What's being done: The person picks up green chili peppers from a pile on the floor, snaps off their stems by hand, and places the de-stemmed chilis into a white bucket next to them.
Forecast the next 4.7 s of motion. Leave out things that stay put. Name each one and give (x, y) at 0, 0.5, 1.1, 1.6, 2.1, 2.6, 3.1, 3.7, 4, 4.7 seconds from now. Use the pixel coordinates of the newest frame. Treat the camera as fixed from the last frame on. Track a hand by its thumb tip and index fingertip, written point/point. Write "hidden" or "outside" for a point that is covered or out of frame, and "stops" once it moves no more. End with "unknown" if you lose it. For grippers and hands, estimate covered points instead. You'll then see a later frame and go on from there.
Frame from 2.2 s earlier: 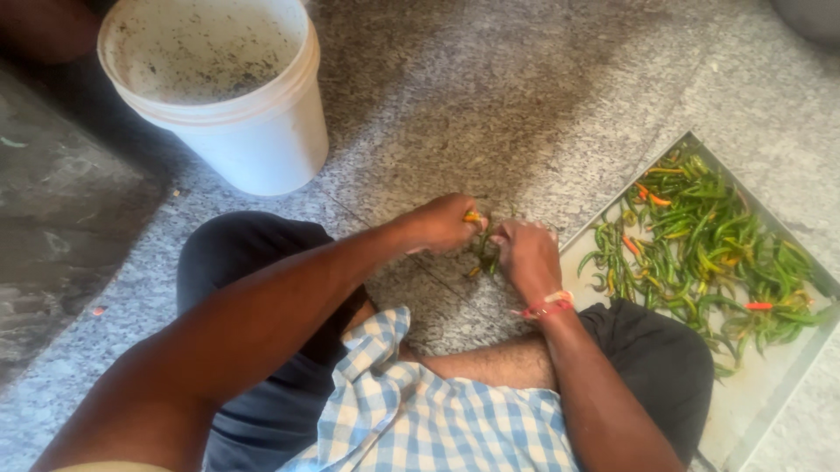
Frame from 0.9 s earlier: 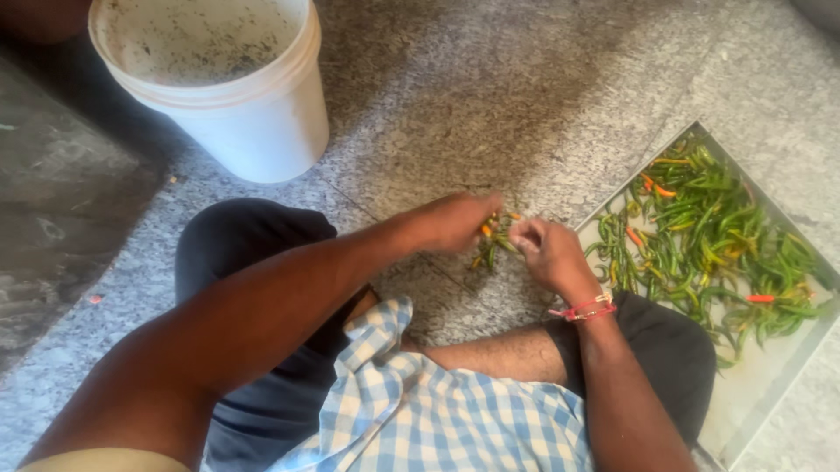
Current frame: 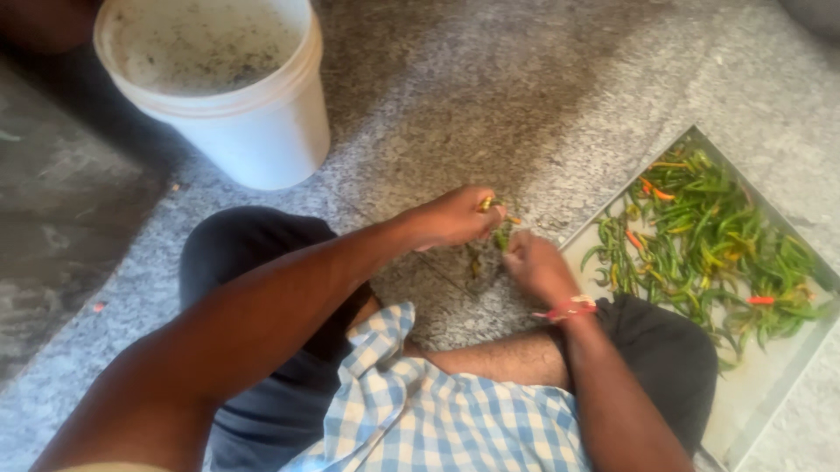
small bunch of green and orange chilies: (487, 205) (493, 220) (489, 200) (495, 212) (485, 237) (433, 108) (459, 150) (442, 138) (445, 150) (514, 229)
left hand: (506, 213)/(496, 223) (501, 230)/(496, 238) (501, 210)/(500, 224) (515, 233)/(500, 229) (485, 255)/(479, 249) (446, 88)/(446, 103) (486, 158)/(472, 165) (465, 144)/(451, 152) (464, 157)/(452, 169) (527, 250)/(510, 241)
right hand: (507, 253)/(511, 252) (516, 219)/(519, 219) (495, 249)/(500, 243) (537, 216)/(531, 217) (509, 257)/(513, 254) (518, 242)/(516, 222) (537, 228)/(534, 219) (645, 244)/(650, 248) (619, 246)/(630, 245) (545, 236)/(537, 233)

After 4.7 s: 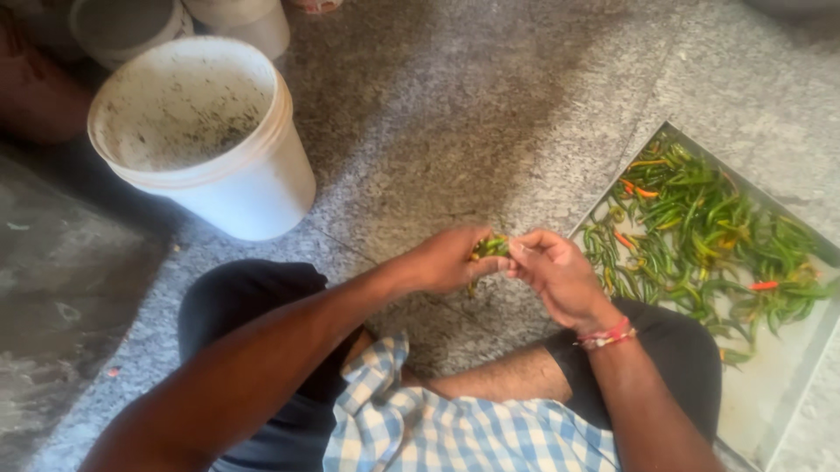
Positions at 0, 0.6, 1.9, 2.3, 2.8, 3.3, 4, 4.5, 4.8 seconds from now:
small bunch of green and orange chilies: (490, 248) (251, 73) hidden hidden hidden hidden hidden hidden hidden
large handful of green chilies: hidden hidden (724, 173) (741, 182) (537, 204) (464, 262) stops
small bunch of green chilies: hidden hidden hidden hidden hidden hidden (485, 242) (415, 150) (404, 153)
left hand: (505, 266)/(488, 259) (265, 85)/(248, 85) (400, 231)/(393, 214) (405, 227)/(397, 210) (414, 233)/(406, 209) (419, 236)/(415, 216) (468, 261)/(472, 254) (410, 175)/(405, 165) (406, 171)/(394, 160)
right hand: (522, 250)/(515, 248) (533, 253)/(538, 248) (663, 214)/(693, 173) (743, 208)/(760, 186) (552, 216)/(550, 194) (498, 250)/(501, 231) (500, 234)/(496, 234) (470, 242)/(472, 230) (415, 242)/(433, 241)

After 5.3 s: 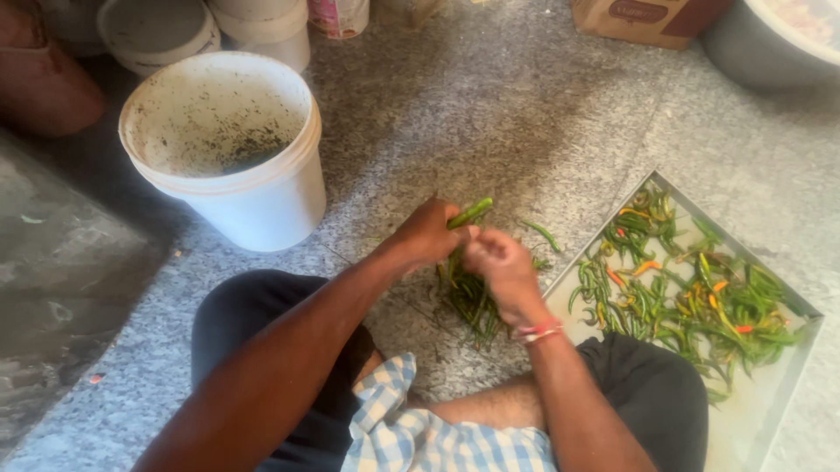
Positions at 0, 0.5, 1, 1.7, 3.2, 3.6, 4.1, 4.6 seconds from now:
small bunch of green chilies: (469, 214) (459, 216) (442, 197) (453, 211) (450, 208) (456, 223) (478, 238) (446, 204)
left hand: (474, 235)/(463, 244) (445, 209)/(441, 220) (442, 208)/(439, 207) (462, 219)/(452, 231) (457, 224)/(448, 233) (462, 246)/(444, 245) (487, 262)/(474, 264) (464, 221)/(457, 231)
right hand: (470, 251)/(470, 245) (465, 256)/(465, 261) (436, 235)/(449, 236) (476, 236)/(476, 231) (494, 239)/(495, 231) (501, 262)/(506, 255) (503, 244)/(504, 244) (484, 249)/(482, 244)

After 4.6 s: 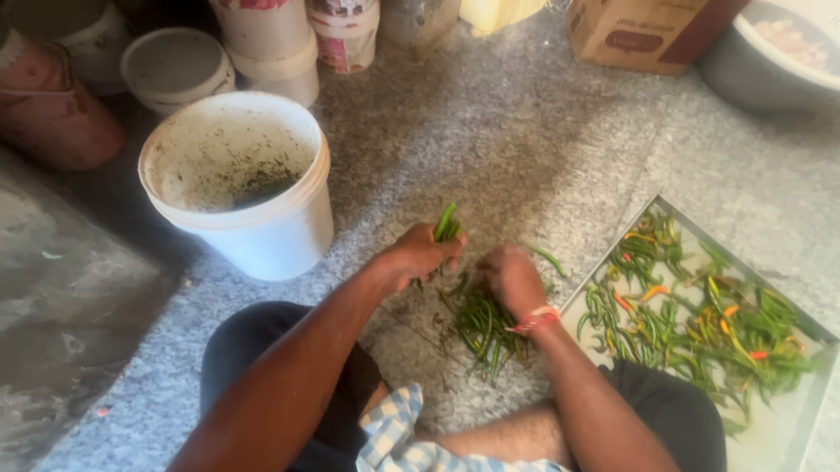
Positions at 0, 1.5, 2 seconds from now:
small bunch of green chilies: (446, 224) hidden (478, 236)
left hand: (464, 240)/(458, 250) (495, 288)/(490, 278) (493, 265)/(482, 265)
right hand: (485, 267)/(483, 263) (506, 283)/(503, 285) (516, 283)/(517, 287)

